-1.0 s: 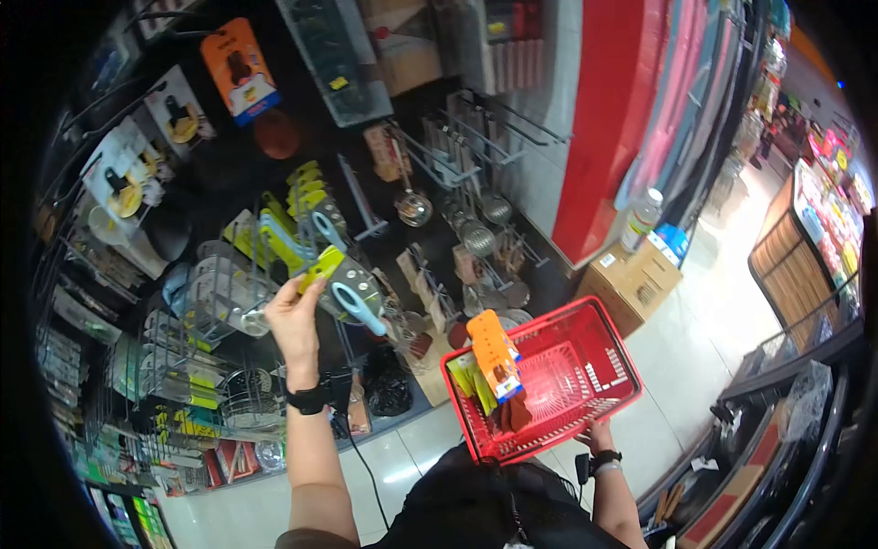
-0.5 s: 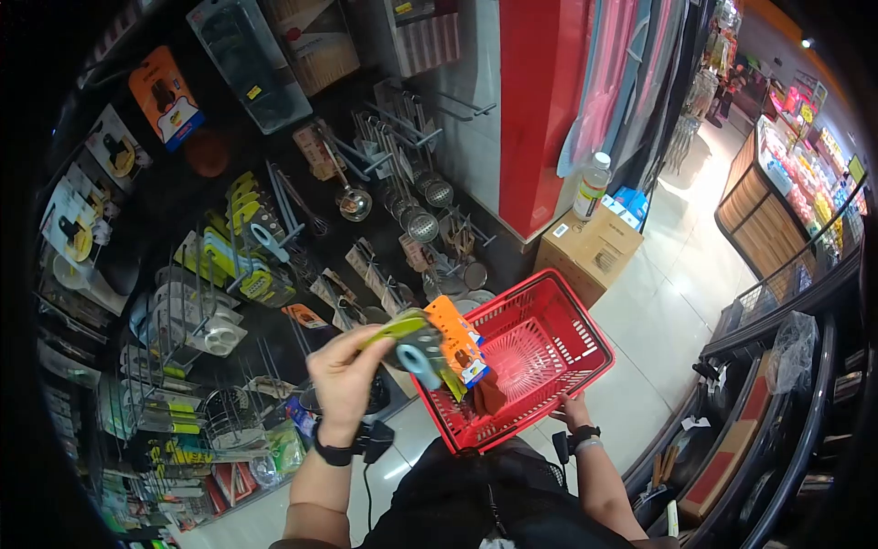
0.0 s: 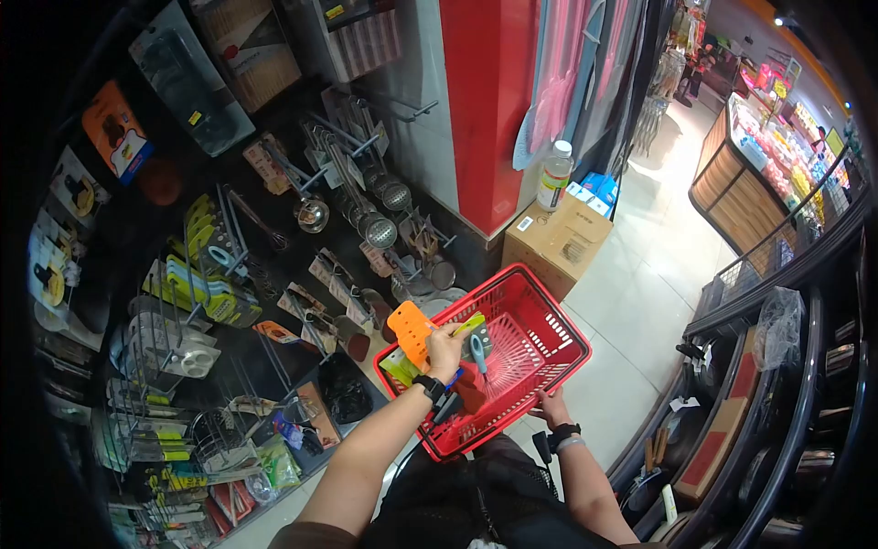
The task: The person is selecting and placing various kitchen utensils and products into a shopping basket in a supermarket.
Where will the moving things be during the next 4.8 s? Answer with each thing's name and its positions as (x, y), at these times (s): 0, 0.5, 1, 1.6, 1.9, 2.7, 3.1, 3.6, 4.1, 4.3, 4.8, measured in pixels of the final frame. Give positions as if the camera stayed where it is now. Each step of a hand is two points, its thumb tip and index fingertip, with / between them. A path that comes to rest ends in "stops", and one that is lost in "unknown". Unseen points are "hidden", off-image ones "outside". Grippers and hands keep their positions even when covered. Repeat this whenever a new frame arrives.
blue-handled utensil on green card: (476, 347) (457, 340) (451, 343) (465, 333) (465, 338) (466, 339) (464, 336) (461, 330) (458, 349) (460, 345) (466, 347)
blue-handled utensil on green card: (225, 259) (225, 259) (225, 259) (225, 259) (224, 254) (249, 327) (347, 356) (482, 353) (477, 342) (480, 341) (485, 342)
left hand: (467, 329)/(463, 326) (434, 326)/(432, 321) (417, 312)/(409, 304) (194, 254)/(167, 240) (195, 242)/(189, 235) (204, 327)/(201, 323) (314, 349)/(311, 343) (469, 347)/(465, 341) (438, 354)/(438, 355) (326, 342)/(322, 332) (193, 284)/(184, 273)

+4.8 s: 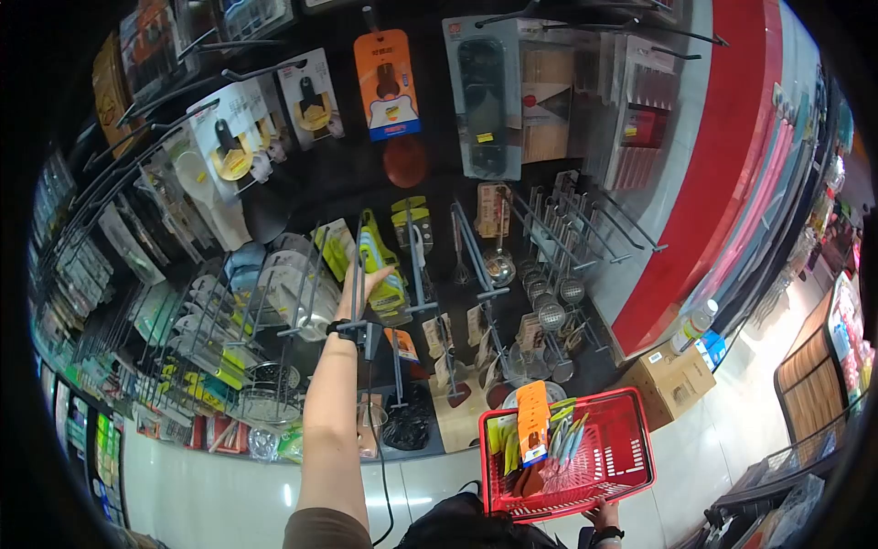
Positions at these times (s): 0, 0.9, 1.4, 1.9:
bunch of green and blue graters: (383, 274) (383, 359) (412, 390) (532, 460)
left hand: (385, 270)/(374, 253) (389, 354)/(375, 316) (414, 386)/(393, 342) (549, 461)/(543, 435)

